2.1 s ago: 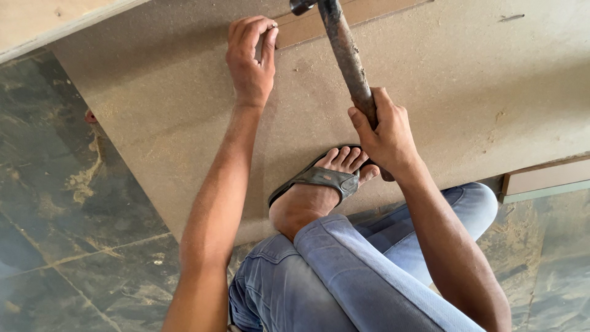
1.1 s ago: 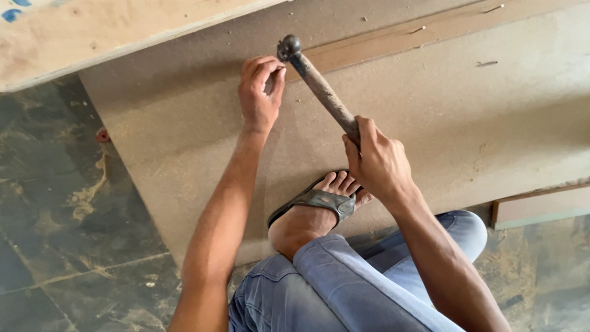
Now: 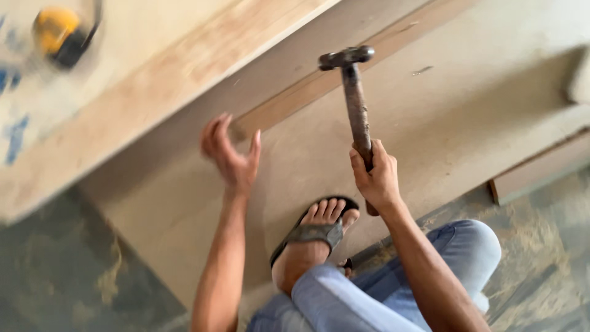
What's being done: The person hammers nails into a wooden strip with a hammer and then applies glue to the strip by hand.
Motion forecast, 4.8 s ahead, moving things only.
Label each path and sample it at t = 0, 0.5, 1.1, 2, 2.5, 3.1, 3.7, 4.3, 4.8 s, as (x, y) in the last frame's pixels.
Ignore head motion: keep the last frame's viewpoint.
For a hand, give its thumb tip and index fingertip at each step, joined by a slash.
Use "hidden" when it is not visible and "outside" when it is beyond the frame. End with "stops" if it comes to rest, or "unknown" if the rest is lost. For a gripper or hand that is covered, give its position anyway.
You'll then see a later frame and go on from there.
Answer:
ball-peen hammer with wooden handle: (358, 120) (488, 152) (396, 142) (370, 143) (329, 132) (325, 132) (389, 172) (423, 170) (423, 170)
long thin wooden strip: (406, 30) (406, 30) (406, 30) (406, 30) (406, 30) (406, 30) (430, 33) outside outside
small steel nail: (422, 70) (363, 75) (296, 81) (292, 84) (293, 87) (290, 87) hidden hidden hidden
left hand: (257, 130)/(237, 119) (438, 87)/(441, 85) (296, 82)/(293, 80) (292, 87)/(290, 82) (295, 93)/(290, 85) (289, 91)/(288, 85) (296, 88)/(293, 85) (271, 61)/(265, 56) (265, 61)/(261, 50)
right hand: (353, 151)/(359, 151) (454, 173)/(453, 169) (375, 167)/(375, 164) (357, 173)/(360, 171) (336, 167)/(350, 162) (328, 164)/(344, 160) (373, 185)/(370, 189) (420, 155)/(450, 149) (403, 130)/(422, 119)

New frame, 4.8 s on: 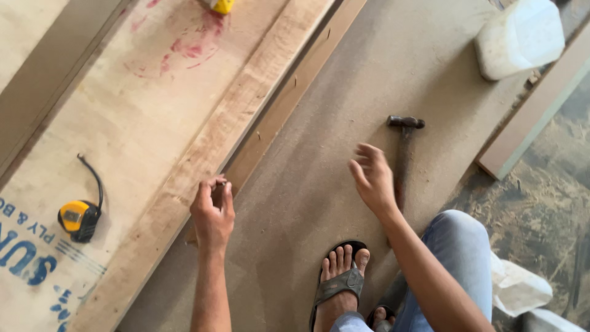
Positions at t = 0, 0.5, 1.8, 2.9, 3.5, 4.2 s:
long thin wooden strip: (297, 85) (314, 126) (315, 112) (316, 124) stops
yellow plastic glue tub: (219, 5) (219, 5) (219, 5) hidden (348, 187) (436, 85)
small brown board with a cut corner: hidden hidden outside (242, 126) (376, 138) (442, 152)
flat wooden glue stick: hidden hidden hidden (216, 113) (391, 142) (455, 142)
left hand: (228, 185)/(222, 180) (240, 223)/(237, 221) (213, 135)/(221, 152) (170, 129)/(214, 126) (324, 178)/(335, 178) (419, 88)/(424, 89)
right hand: (353, 161)/(361, 144) (314, 115)/(313, 120) (312, 120)/(313, 126) (259, 173)/(207, 98) (370, 199)/(398, 112) (445, 151)/(467, 143)

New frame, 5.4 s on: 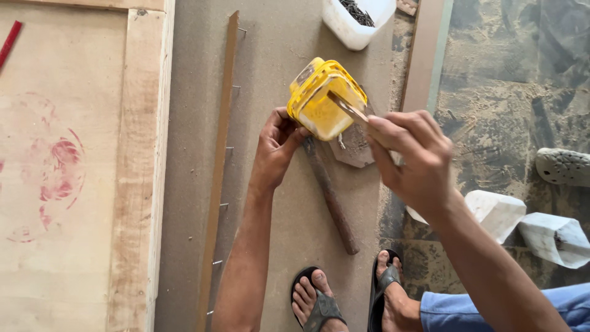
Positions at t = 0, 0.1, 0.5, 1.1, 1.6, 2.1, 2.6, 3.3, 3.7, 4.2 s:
long thin wooden strip: (218, 175) (218, 175) (218, 175) (218, 175) (218, 175) (218, 175) (222, 200) (224, 215) (224, 211) (223, 206)
yellow plastic glue tub: (326, 100) (325, 105) (317, 104) (306, 109) (287, 100) (287, 78) stops
flat wooden glue stick: (358, 114) (347, 115) (331, 125) (325, 130) (335, 125) (371, 111) (289, 137) (245, 142) (235, 163) (269, 138)
left hand: (307, 127)/(302, 115) (308, 135)/(302, 124) (305, 139)/(296, 126) (296, 149)/(287, 138) (281, 134)/(272, 124) (276, 126)/(271, 121) (228, 182)/(203, 165) (239, 195)/(208, 186) (237, 195)/(208, 186) (234, 192)/(213, 186)
right hand: (371, 136)/(373, 125) (356, 134)/(357, 122) (339, 140)/(334, 124) (328, 140)/(327, 127) (364, 140)/(360, 129) (389, 133)/(378, 118) (308, 151)/(299, 143) (260, 153)/(251, 141) (249, 177)/(239, 165) (291, 146)/(283, 137)

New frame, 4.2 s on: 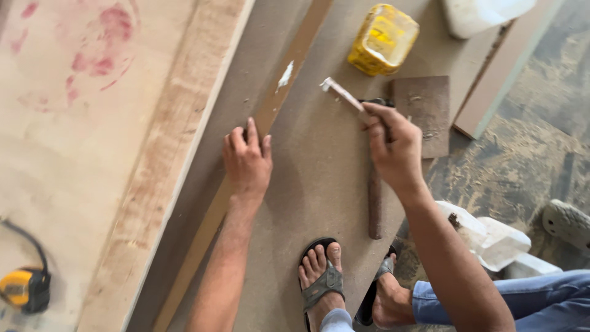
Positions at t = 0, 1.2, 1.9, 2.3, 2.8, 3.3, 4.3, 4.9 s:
long thin wooden strip: (251, 148) (253, 138) (253, 138) (253, 138) (253, 138) (228, 168) (238, 169) (234, 181)
yellow plastic glue tub: (383, 41) (413, 64) (403, 73) (376, 44) (373, 38) stops
flat wooden glue stick: (352, 100) (464, 67) (443, 105) (485, 121) (383, 123) (308, 112) (285, 128) (401, 30)
left hand: (270, 138)/(250, 122) (405, 79)/(390, 42) (406, 92)/(375, 56) (387, 81)/(352, 49) (276, 164)/(246, 142) (241, 169)/(223, 145) (262, 162)/(234, 141) (246, 195)/(221, 177)
right hand: (373, 118)/(367, 105) (442, 104)/(448, 76) (421, 127)/(421, 105) (486, 158)/(479, 133) (383, 150)/(377, 135) (320, 129)/(313, 105) (289, 155)/(287, 123) (425, 47)/(415, 41)

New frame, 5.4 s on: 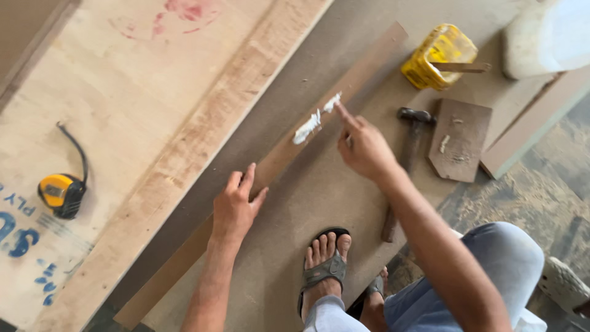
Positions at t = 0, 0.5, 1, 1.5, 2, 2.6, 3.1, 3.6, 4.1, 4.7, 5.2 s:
long thin wooden strip: (264, 175) (258, 184) (260, 187) (261, 185) (262, 187) (257, 197) (258, 188) stops
left hand: (265, 187)/(252, 161) (252, 207)/(240, 183) (252, 212)/(240, 189) (252, 212)/(241, 188) (254, 213)/(242, 190) (255, 215)/(243, 191) (255, 210)/(243, 186) stops
right hand: (343, 132)/(339, 98) (315, 161)/(307, 133) (387, 81)/(391, 45) (384, 84)/(385, 48) (366, 101)/(368, 68) (341, 146)/(336, 108) (324, 161)/(318, 129) (396, 86)/(404, 48) (376, 102)/(385, 60) (356, 133)/(363, 95) (323, 163)/(316, 129)

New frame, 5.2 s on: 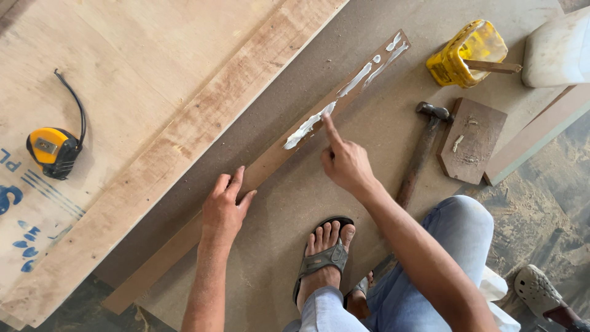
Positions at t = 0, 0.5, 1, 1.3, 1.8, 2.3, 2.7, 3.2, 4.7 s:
long thin wooden strip: (258, 172) (262, 164) (277, 148) (285, 137) (280, 137) (277, 141) (277, 142) (280, 146) (288, 145)
left hand: (252, 194)/(241, 169) (252, 189)/(240, 163) (267, 171)/(258, 143) (284, 152)/(273, 125) (278, 155)/(268, 127) (278, 158)/(268, 130) (279, 159)/(268, 132) (277, 166)/(267, 139) (286, 165)/(275, 139)
right hand: (329, 151)/(326, 115) (391, 94)/(407, 49) (378, 111)/(391, 65) (356, 123)/(359, 77) (395, 91)/(415, 45) (385, 90)/(399, 57) (376, 115)/(384, 70) (345, 136)/(342, 95) (380, 105)/(388, 70)

